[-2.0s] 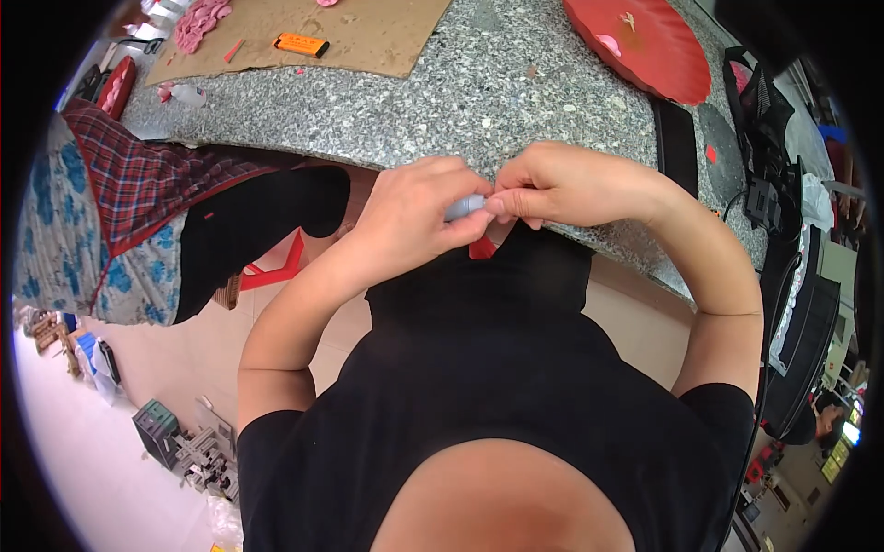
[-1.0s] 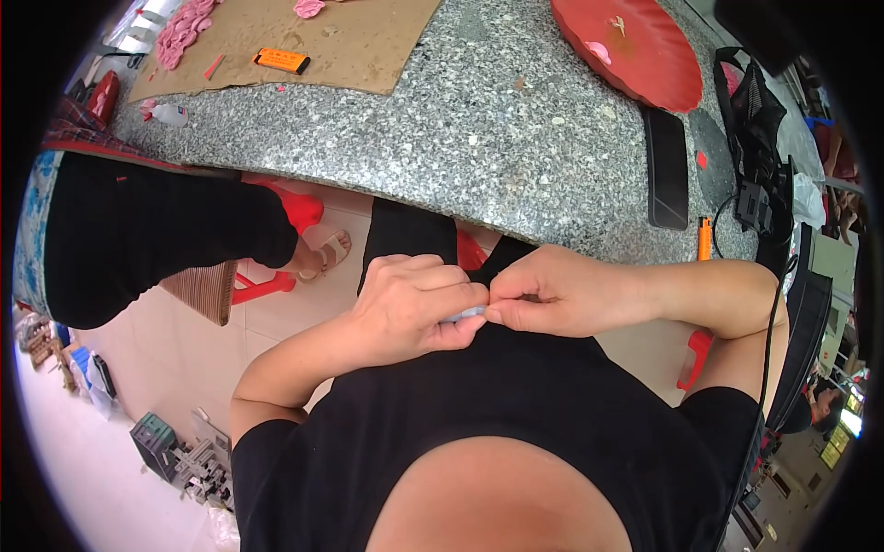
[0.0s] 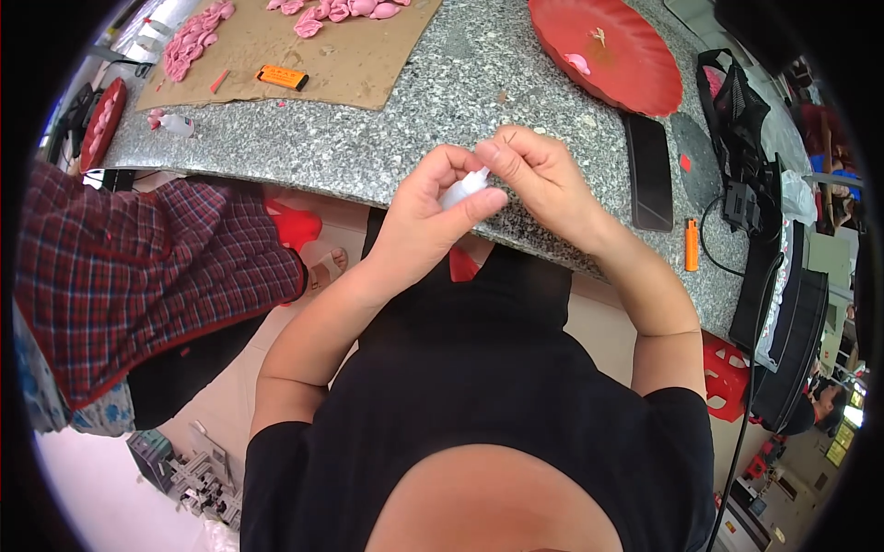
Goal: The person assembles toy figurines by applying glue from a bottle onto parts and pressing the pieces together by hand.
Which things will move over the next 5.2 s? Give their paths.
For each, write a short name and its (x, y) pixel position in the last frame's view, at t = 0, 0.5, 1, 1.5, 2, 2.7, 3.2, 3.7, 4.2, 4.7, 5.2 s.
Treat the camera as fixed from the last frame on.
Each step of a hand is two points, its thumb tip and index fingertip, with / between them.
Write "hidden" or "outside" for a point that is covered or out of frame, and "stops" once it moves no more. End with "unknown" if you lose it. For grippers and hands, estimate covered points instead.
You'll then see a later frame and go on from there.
small white plastic glue bottle: (463, 192) (472, 200) (479, 187) (472, 181) (477, 130) hidden hidden hidden hidden hidden hidden
left hand: (487, 178)/(490, 173) (497, 176)/(512, 175) (510, 176)/(512, 170) (492, 147)/(503, 140) (489, 104)/(500, 90) (428, 102)/(425, 94) (419, 76)/(410, 76) (358, 85)/(364, 66) (409, 127)/(412, 116) stops
right hand: (484, 146)/(485, 174) (499, 151)/(498, 173) (509, 153)/(515, 163) (512, 145)/(500, 119) (494, 143)/(490, 117) (425, 113)/(428, 87) (401, 94)/(402, 69) (414, 86)/(419, 68) (425, 102)/(424, 94) (423, 98)/(420, 92) (417, 97)/(415, 89)

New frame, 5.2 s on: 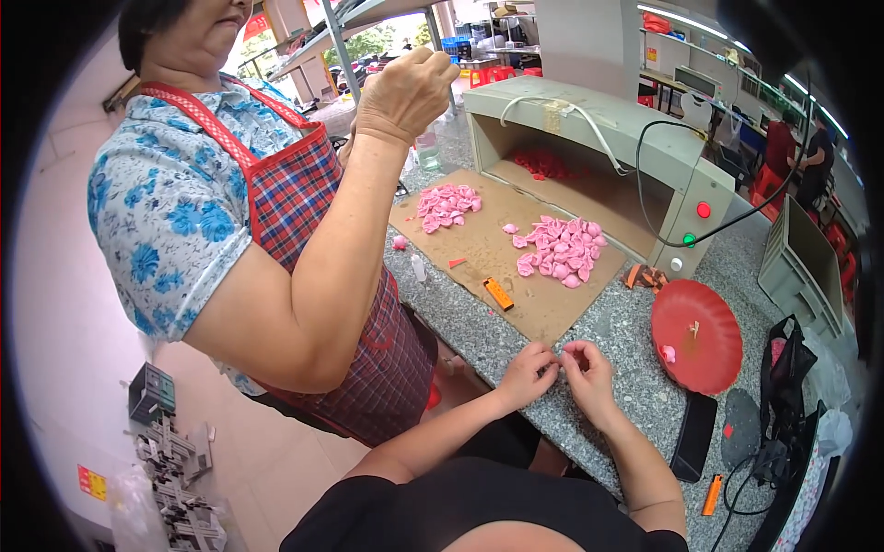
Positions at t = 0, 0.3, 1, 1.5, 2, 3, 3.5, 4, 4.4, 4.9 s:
left hand: (554, 368)/(554, 361) (557, 367)/(556, 362) (503, 340)/(508, 344) (559, 371)/(556, 367) (607, 387)/(607, 384) (621, 392)/(620, 389) (511, 358)/(514, 357) unknown
right hand: (565, 355)/(566, 349) (565, 356)/(566, 349) (623, 326)/(621, 320) (642, 348)/(642, 343) (642, 341)/(644, 335) (653, 366)/(652, 363) (648, 371)/(647, 370) (642, 371)/(642, 370) stops

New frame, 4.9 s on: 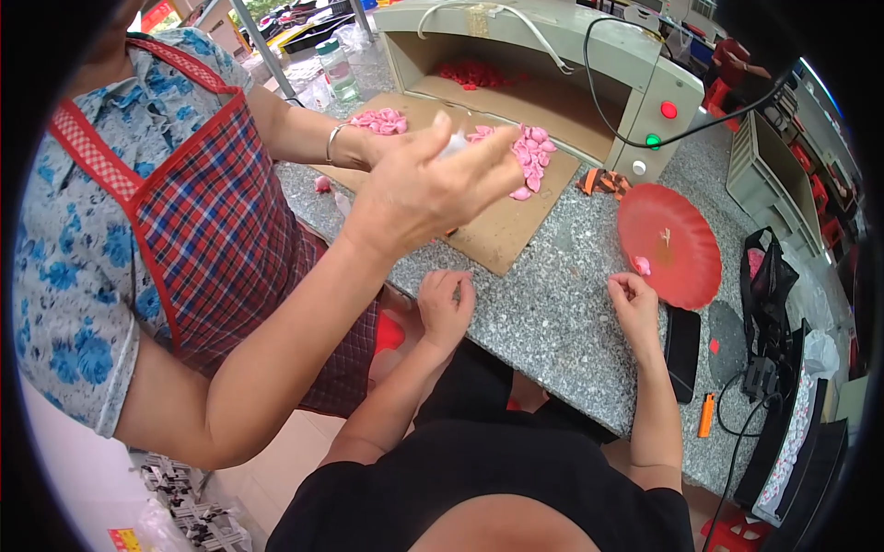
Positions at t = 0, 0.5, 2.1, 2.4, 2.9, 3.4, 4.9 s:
small white plastic glue bottle: (453, 148) (512, 267) (566, 327) (566, 332) (584, 306) (617, 266) hidden
left hand: (463, 281)/(465, 277) (481, 266)/(468, 241) (578, 328)/(576, 312) (584, 345)/(579, 318) (581, 344)/(574, 294) (573, 328)/(574, 293) (444, 203)/(438, 207)
right hand: (610, 281)/(610, 279) (512, 266)/(515, 230) (573, 314)/(576, 313) (577, 321)/(579, 305) (599, 296)/(601, 286) (627, 259)/(630, 248) (498, 87)/(496, 87)

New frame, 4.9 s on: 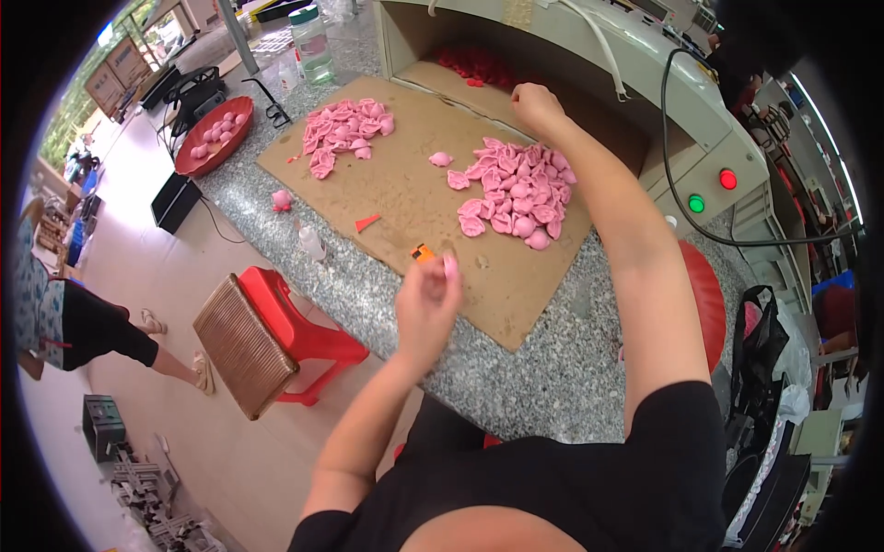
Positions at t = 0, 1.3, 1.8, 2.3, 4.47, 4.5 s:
pink petal-shaped piece: (450, 265) (523, 360) (561, 393) (564, 390) stops
red petal-shaped piece: hidden (582, 332) (580, 395) (579, 391) (571, 381) (572, 385)
left hand: (457, 271)/(448, 273) (532, 373)/(527, 329) (568, 405)/(567, 374) (567, 399)/(572, 375) (560, 371)/(575, 375) (563, 373)/(576, 380)
right hand: (520, 104)/(515, 102) (585, 343)/(574, 320) (595, 395)/(581, 379) (591, 388)/(580, 377) (595, 393)/(601, 373) (589, 397)/(594, 373)

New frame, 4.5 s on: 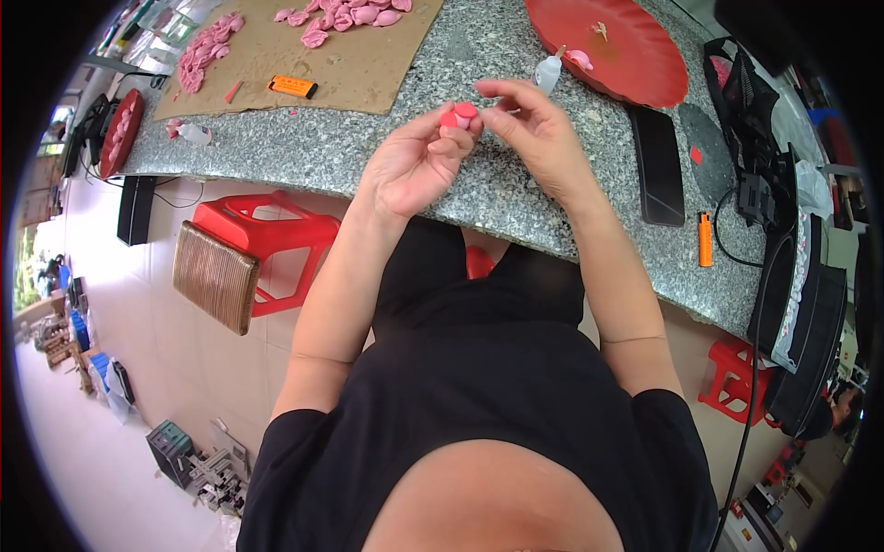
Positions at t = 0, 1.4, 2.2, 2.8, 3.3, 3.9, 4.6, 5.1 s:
small white plastic glue bottle: (548, 73) (548, 73) (556, 72) (567, 91) (553, 105) (548, 110) (539, 115) (536, 118)
pink petal-shaped piece: (461, 121) (475, 116) (456, 103) (467, 118) stops
red petal-shaped piece: (460, 112) (469, 129) (441, 108) (451, 113) (454, 116) stops
left hand: (440, 102)/(460, 104) (458, 115)/(474, 108) (427, 95)/(448, 86) (439, 103)/(456, 106) (444, 105)/(459, 111) stops
right hand: (483, 115)/(479, 89) (482, 136)/(476, 114) (552, 80)/(555, 68) (574, 84)/(561, 77) (542, 107)/(548, 90) (532, 114)/(545, 97) (517, 122)/(539, 97) (513, 127)/(538, 101)

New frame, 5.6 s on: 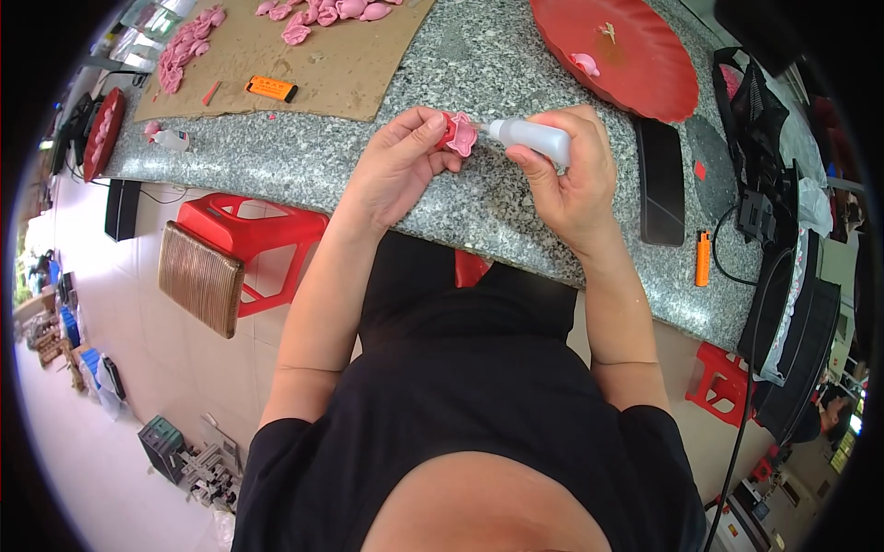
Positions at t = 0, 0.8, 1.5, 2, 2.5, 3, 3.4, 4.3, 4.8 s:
small white plastic glue bottle: (533, 139) (528, 128) (534, 139) (558, 140) (551, 120) (547, 132) stops
right hand: (506, 148)/(537, 116) (510, 138)/(537, 108) (521, 143)/(539, 124) (543, 147)/(559, 130) (530, 126)/(554, 103) (523, 138)/(552, 114) stops

